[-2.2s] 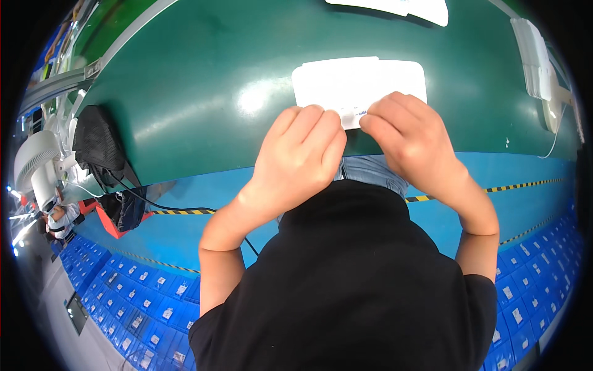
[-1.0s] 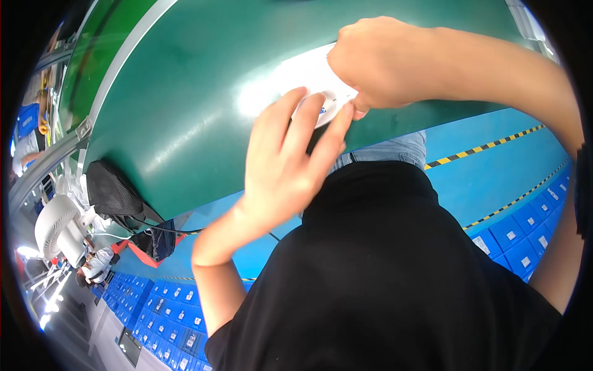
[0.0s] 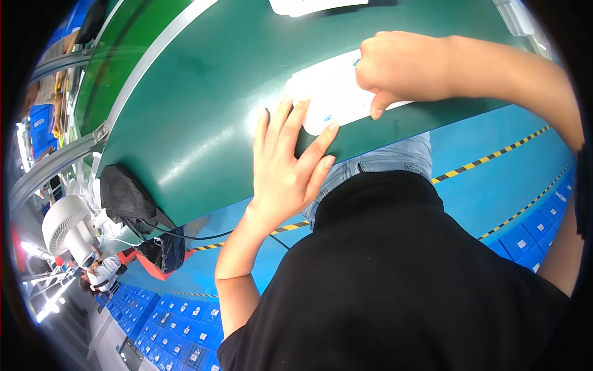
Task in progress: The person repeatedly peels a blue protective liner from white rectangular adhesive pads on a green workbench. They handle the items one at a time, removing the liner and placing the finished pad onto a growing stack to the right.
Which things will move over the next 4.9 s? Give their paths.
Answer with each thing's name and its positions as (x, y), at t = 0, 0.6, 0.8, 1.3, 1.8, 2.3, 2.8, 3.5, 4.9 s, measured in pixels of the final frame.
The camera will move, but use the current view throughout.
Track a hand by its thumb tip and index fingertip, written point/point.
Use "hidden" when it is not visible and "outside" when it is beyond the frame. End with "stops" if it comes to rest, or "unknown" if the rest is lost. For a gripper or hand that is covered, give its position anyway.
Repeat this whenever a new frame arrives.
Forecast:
bunch of white 3M adhesive pads: (350, 87) (350, 87) (350, 89) (354, 89) (353, 84) (359, 85) (331, 47) outside hidden
left hand: (326, 156)/(333, 128) (345, 158)/(326, 128) (351, 159)/(328, 126) (350, 145)/(343, 118) (344, 154)/(322, 125) (317, 152)/(304, 115) (294, 74)/(296, 45) (293, 63)/(299, 48) (301, 64)/(308, 60)
right hand: (381, 115)/(394, 84) (381, 115)/(394, 82) (367, 117)/(381, 82) (377, 113)/(390, 81) (389, 112)/(396, 82) (367, 51)/(366, 40) (357, 4)/outside unknown

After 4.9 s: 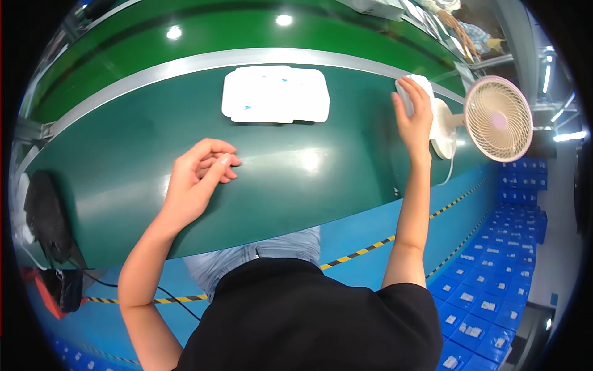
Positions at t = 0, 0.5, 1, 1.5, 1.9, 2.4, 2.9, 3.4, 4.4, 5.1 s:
bunch of white 3M adhesive pads: (415, 95) (421, 106) stops
bunch of white 3M adhesive pads: (276, 96) (268, 104) (261, 114) (260, 118) (259, 132) (264, 123) (262, 157) (281, 180) (276, 199) (270, 209)
left hand: (227, 157)/(232, 153) (215, 126)/(217, 110) (222, 119)/(224, 112) (220, 127)/(221, 116) (216, 131)/(219, 124) (214, 132)/(214, 127) (218, 166)/(214, 129) (234, 190)/(238, 162) (225, 209)/(221, 182) (229, 200)/(231, 192)
right hand: (395, 96)/(400, 80) (281, 138)/(282, 100) (287, 135)/(290, 96) (304, 118)/(311, 85) (295, 131)/(297, 100) (307, 131)/(315, 90) (332, 147)/(329, 136) (311, 174)/(333, 134) (313, 192)/(322, 170) (309, 182)/(312, 163)

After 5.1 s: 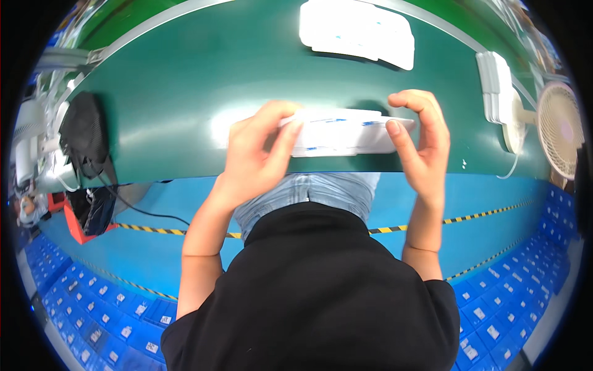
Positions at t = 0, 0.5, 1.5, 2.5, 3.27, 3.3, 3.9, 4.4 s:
bunch of white 3M adhesive pads: (345, 132) (338, 129) (330, 144) (328, 139) (325, 137) (325, 137) (337, 137) (332, 138)
left hand: (295, 121)/(300, 113) (300, 114)/(303, 109) (302, 122)/(307, 114) (296, 130)/(308, 111) (308, 137)/(310, 106) (307, 136)/(311, 106) (329, 146)/(320, 111) (339, 155)/(319, 115)
right hand: (387, 120)/(394, 101) (345, 108)/(347, 102) (349, 126)/(344, 115) (352, 138)/(346, 118) (335, 133)/(333, 124) (334, 133)/(332, 124) (357, 139)/(354, 117) (352, 144)/(355, 124)

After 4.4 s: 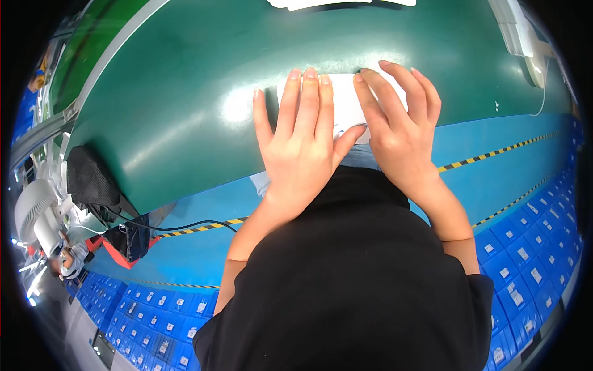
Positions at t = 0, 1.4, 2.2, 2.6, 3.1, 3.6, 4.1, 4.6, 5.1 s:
bunch of white 3M adhesive pads: (345, 104) (348, 107) (353, 96) (351, 89) (347, 83) (345, 80) (343, 87) (341, 91) (343, 84)
left hand: (357, 121)/(322, 81) (313, 153)/(312, 134) (313, 127)/(320, 122) (312, 131)/(319, 125) (320, 133)/(327, 127) (336, 122)/(334, 116) (329, 128)/(334, 114) (334, 162)/(329, 122) (342, 168)/(331, 123)
right hand: (370, 105)/(367, 82) (364, 143)/(358, 135) (381, 125)/(378, 117) (370, 132)/(364, 123) (361, 119)/(362, 120) (354, 126)/(364, 111) (360, 117)/(371, 97) (363, 117)/(374, 98) (371, 107)/(377, 72)

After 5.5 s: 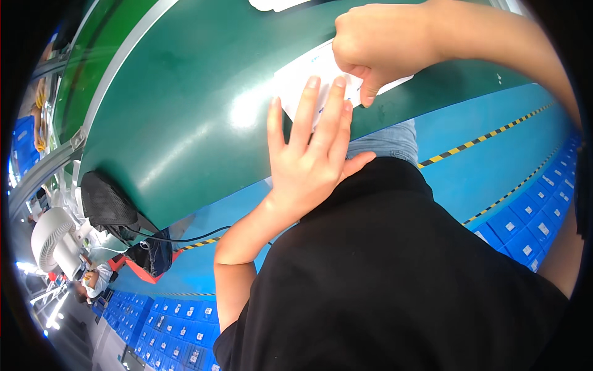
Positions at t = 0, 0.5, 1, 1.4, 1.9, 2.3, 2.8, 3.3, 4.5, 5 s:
bunch of white 3M adhesive pads: (341, 76) (341, 79) (331, 80) (333, 79) (334, 82) (330, 85) (324, 80) (329, 80) outside (310, 15)
left hand: (366, 148)/(342, 107) (342, 159)/(332, 118) (344, 155)/(328, 119) (340, 167)/(322, 122) (337, 151)/(320, 118) (355, 154)/(336, 116) (355, 151)/(341, 115) (358, 151)/(343, 117) (256, 24)/(276, 13) (299, 55)/(305, 28)
right hand: (377, 100)/(372, 67) (378, 96)/(359, 73) (386, 93)/(382, 68) (385, 97)/(387, 74) (369, 96)/(380, 61) (363, 103)/(378, 66) (372, 95)/(394, 70) (380, 94)/(391, 73) outside outside

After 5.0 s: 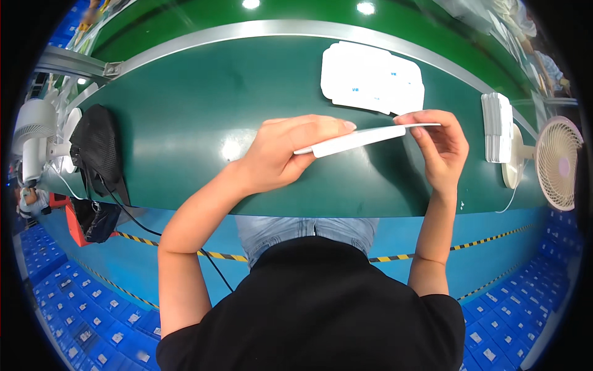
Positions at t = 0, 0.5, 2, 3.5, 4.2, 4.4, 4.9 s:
bunch of white 3M adhesive pads: (365, 137) (380, 158) (496, 125) (502, 127) stops
bunch of white 3M adhesive pads: (372, 80) (372, 80) (372, 80) (370, 78) (361, 90) (357, 93) (358, 104)
left hand: (331, 142)/(347, 128) (330, 160)/(344, 127) (324, 160)/(338, 138) (312, 82)/(310, 80) (316, 92)/(312, 91) (313, 95)/(308, 92) (313, 98)/(309, 94)
right hand: (410, 128)/(413, 112) (422, 152)/(424, 142) (503, 150)/(502, 133) (376, 99)/(387, 67) (362, 119)/(371, 84) (366, 115)/(377, 82) (374, 113)/(385, 80)

